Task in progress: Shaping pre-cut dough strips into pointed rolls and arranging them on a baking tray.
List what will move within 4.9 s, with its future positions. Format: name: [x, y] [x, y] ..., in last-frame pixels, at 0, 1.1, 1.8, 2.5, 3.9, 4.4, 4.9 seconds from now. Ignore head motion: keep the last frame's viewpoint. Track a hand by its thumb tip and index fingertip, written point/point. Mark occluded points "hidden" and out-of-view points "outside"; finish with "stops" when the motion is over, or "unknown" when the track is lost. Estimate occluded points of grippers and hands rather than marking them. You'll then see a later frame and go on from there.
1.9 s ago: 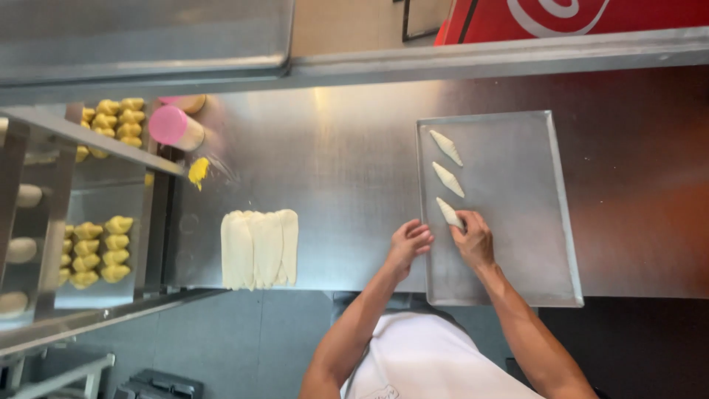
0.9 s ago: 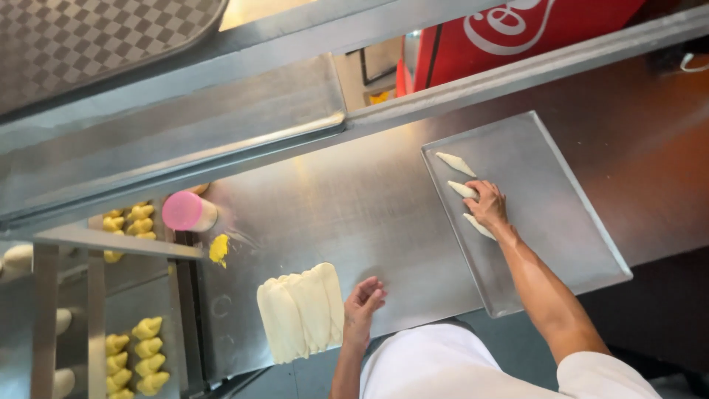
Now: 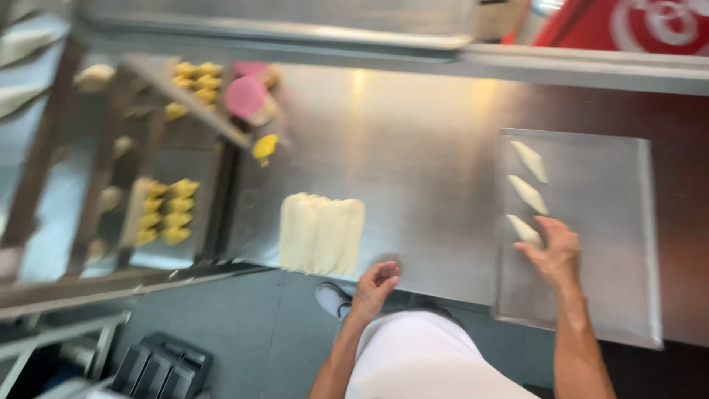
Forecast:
pale dough piece: [352, 238] [293, 254] [433, 221] [421, 242] [416, 232] [412, 234] [415, 240]
left hand: [397, 279]/[395, 266] [289, 265]/[280, 243] [439, 234]/[444, 239] [433, 261]/[439, 263] [430, 271]/[435, 271] [427, 267]/[432, 273] [429, 273]/[434, 278]
right hand: [518, 245]/[538, 218] [313, 243]/[311, 237] [422, 170]/[425, 171] [428, 211]/[426, 217] [410, 167]/[418, 156] [416, 158]/[431, 145] [408, 177]/[424, 156]

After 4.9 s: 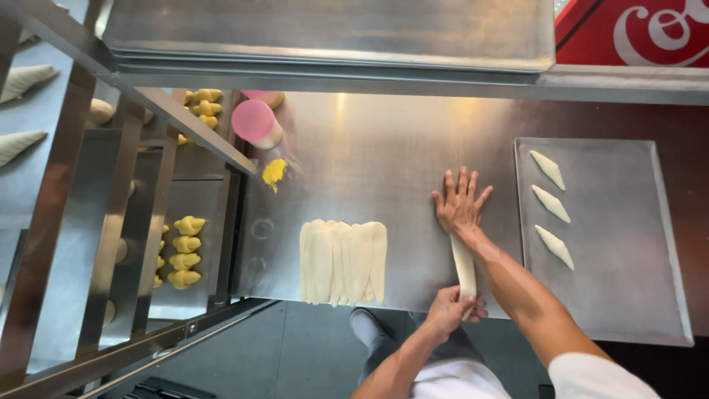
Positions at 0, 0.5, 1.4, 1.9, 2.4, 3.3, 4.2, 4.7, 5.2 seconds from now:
pale dough piece: [463, 264] [462, 283] [456, 269] [450, 232] [451, 258] [442, 248] [435, 232] [441, 260] [435, 227]
left hand: [475, 295]/[480, 299] [471, 317]/[477, 315] [469, 315]/[476, 316] [460, 260]/[462, 261] [463, 315]/[467, 316] [457, 312]/[461, 311] [448, 290]/[454, 297] [450, 291]/[455, 292] [444, 282]/[448, 284]
right hand: [434, 194]/[448, 172] [460, 276]/[456, 258] [431, 259]/[445, 236] [449, 223]/[445, 207] [425, 258]/[438, 233] [416, 226]/[428, 207] [417, 183]/[424, 174] [448, 264]/[438, 251] [422, 180]/[430, 173]

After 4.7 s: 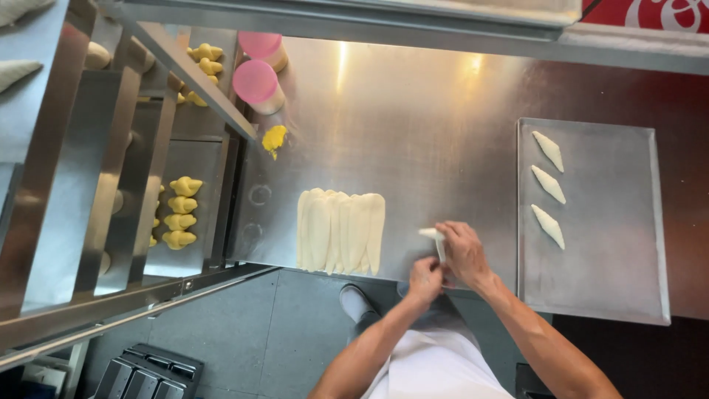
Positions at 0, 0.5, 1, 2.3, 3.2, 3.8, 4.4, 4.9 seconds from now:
pale dough piece: [439, 236] [435, 204] [435, 254] [438, 232] [428, 227] [423, 231] [428, 230] [421, 224]
left hand: [445, 266]/[450, 268] [439, 258]/[443, 261] [439, 274]/[444, 275] [436, 247]/[436, 244] [431, 252]/[431, 248] [406, 262]/[402, 251] [426, 240]/[425, 235] [418, 243]/[415, 239]
right hand: [446, 241]/[437, 227] [426, 155]/[434, 149] [440, 263]/[434, 244] [444, 242]/[441, 231] [420, 211]/[430, 198] [423, 233]/[426, 222] [426, 230]/[425, 221] [427, 199]/[426, 198]

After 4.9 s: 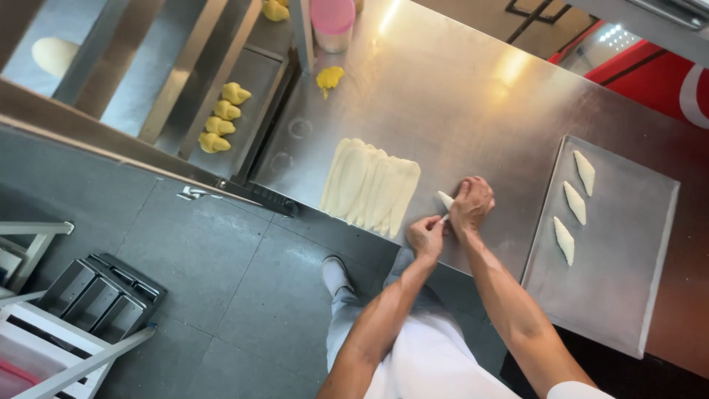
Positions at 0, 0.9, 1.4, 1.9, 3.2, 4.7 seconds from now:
pale dough piece: [452, 205] [435, 230] [526, 272] [576, 295] [562, 287] [556, 284]
left hand: [442, 223]/[440, 219] [438, 242]/[440, 240] [537, 296]/[533, 277] [588, 317]/[583, 302] [517, 276]/[513, 263] [512, 293]/[507, 280]
right hand: [468, 183]/[466, 181] [441, 234]/[444, 214] [527, 291]/[537, 276] unknown

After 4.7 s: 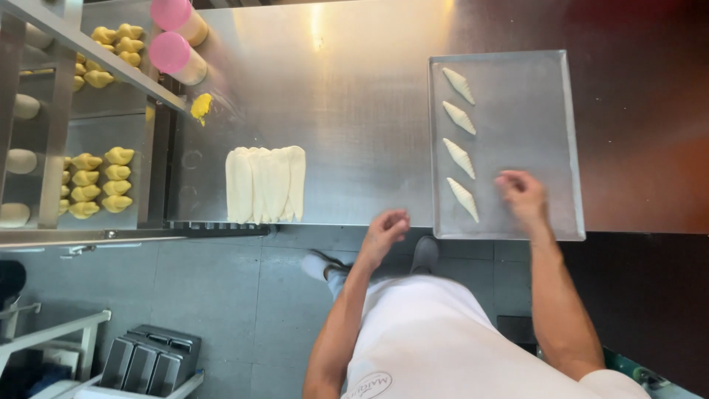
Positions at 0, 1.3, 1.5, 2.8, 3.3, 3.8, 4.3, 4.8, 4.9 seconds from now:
pale dough piece: hidden [223, 193] [277, 181] [364, 173] [359, 179] [360, 176] stops
left hand: [406, 222]/[404, 212] [211, 214]/[210, 194] [277, 188]/[289, 185] [373, 196]/[380, 198] [372, 201]/[377, 204] [369, 203]/[371, 207] [369, 205]/[373, 208] [372, 200]/[378, 202] [373, 193]/[378, 195]
right hand: [497, 183]/[502, 176] [216, 188]/[216, 187] [269, 149]/[267, 146] [364, 148]/[359, 148] [340, 137]/[348, 124] [342, 109]/[351, 96] [338, 116]/[350, 98] [365, 156]/[363, 143] [367, 151]/[363, 145]

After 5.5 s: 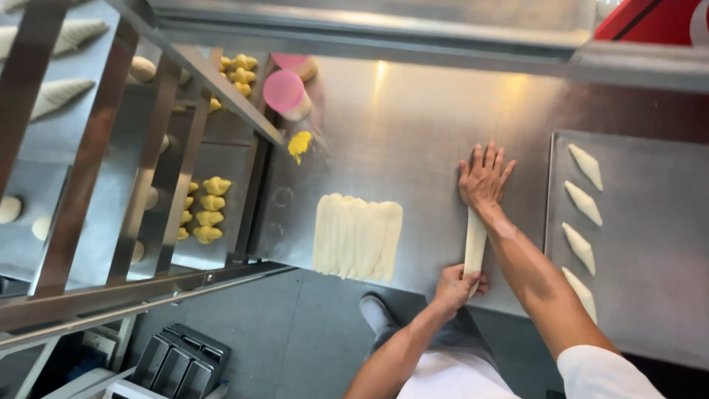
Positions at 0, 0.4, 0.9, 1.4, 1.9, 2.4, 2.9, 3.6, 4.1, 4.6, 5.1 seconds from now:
pale dough piece: [475, 242] [467, 268] [473, 226] [468, 248] [473, 215] [464, 249] [464, 214] [460, 265] [465, 217] [463, 259] [463, 230]
left hand: [480, 274]/[483, 276] [474, 303]/[478, 300] [479, 243]/[480, 244] [473, 299]/[476, 295] [474, 248]/[477, 247] [469, 298]/[472, 296] [471, 247]/[473, 249] [465, 289]/[470, 291] [468, 253]/[474, 258] [463, 289]/[471, 292] [464, 250]/[471, 253]
right hand: [461, 166]/[477, 153] [459, 262]/[465, 243] [462, 183]/[466, 168] [448, 251]/[460, 231] [458, 204]/[462, 185] [445, 248]/[457, 227] [458, 209]/[461, 192] [462, 273]/[455, 247] [447, 181]/[453, 169] [456, 263]/[456, 244] [459, 202]/[459, 193]

